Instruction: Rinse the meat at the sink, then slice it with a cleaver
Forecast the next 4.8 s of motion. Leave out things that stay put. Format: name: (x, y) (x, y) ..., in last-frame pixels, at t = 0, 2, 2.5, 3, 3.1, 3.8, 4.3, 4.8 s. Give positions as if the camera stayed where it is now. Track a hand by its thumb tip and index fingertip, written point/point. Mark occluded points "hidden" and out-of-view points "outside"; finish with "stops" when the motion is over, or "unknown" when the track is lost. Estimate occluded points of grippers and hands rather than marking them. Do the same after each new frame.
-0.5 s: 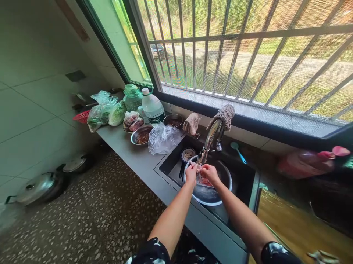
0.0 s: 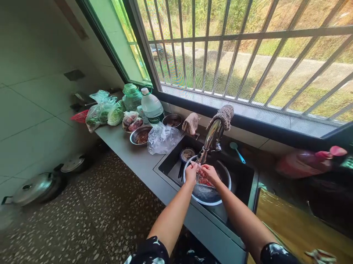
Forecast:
left hand: (198, 163)/(198, 165) (195, 161)/(196, 163) (196, 163)/(195, 163) (193, 163)/(195, 166) (193, 163)/(195, 165) (204, 170)/(202, 170) (201, 168)/(198, 167) (201, 169)/(198, 167)

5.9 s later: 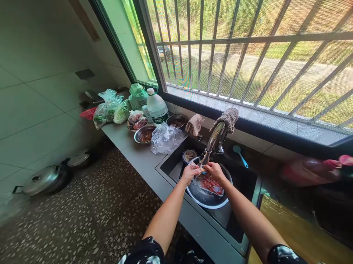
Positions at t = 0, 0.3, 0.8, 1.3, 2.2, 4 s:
right hand: (204, 166)/(204, 170) (200, 171)/(202, 174) (199, 171)/(199, 173) (202, 167)/(202, 169) stops

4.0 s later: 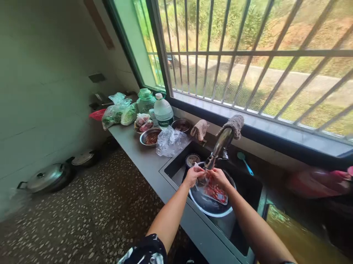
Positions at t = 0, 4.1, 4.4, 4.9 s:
red and clear plastic meat packet: (214, 191) (228, 198) stops
right hand: (209, 171)/(209, 176) outside outside outside

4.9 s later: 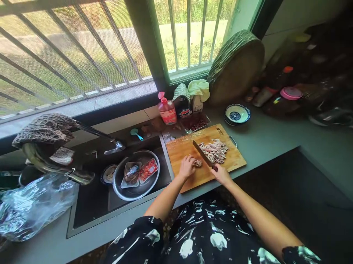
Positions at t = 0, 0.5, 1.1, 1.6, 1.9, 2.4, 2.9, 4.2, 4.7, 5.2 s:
cleaver: (203, 155) (203, 155) (203, 159) (201, 157) (199, 155) (194, 155) (203, 167) (196, 161) (193, 157) (189, 154)
right hand: (212, 169)/(213, 170) (211, 170)/(212, 172) (211, 171)/(212, 172) (208, 170)/(209, 169) (205, 168)/(207, 168) (204, 167)/(205, 167) (209, 173)/(211, 174) (201, 164)/(203, 165) unknown

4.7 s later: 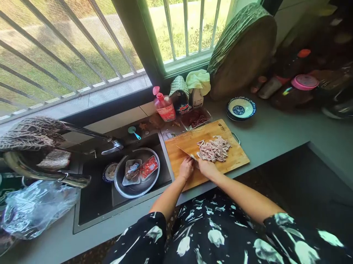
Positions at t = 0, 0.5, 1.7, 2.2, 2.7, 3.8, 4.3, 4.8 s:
cleaver: (192, 157) (189, 154) (200, 164) (199, 164) (202, 164) (196, 160) (202, 152) (188, 159)
left hand: (193, 164)/(196, 162) (194, 164)/(195, 162) (193, 165)/(196, 163) (193, 165)/(196, 163) (192, 165)/(195, 164) (194, 164)/(195, 163) (191, 158)/(191, 156) (193, 166)/(195, 163)

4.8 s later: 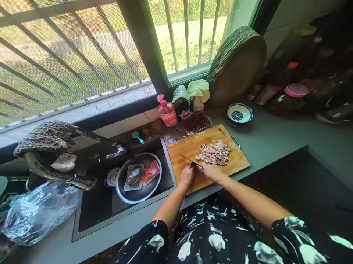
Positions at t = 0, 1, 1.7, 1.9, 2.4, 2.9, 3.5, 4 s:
cleaver: (190, 161) (199, 165) (191, 163) (190, 163) (186, 163) (187, 161) (192, 164) (200, 166)
right hand: (203, 168)/(204, 167) (214, 172)/(211, 171) (206, 169)/(208, 168) (204, 167)/(203, 166) (206, 167)/(203, 166) (202, 165)/(202, 163) (205, 168)/(205, 167) (214, 169)/(212, 168)

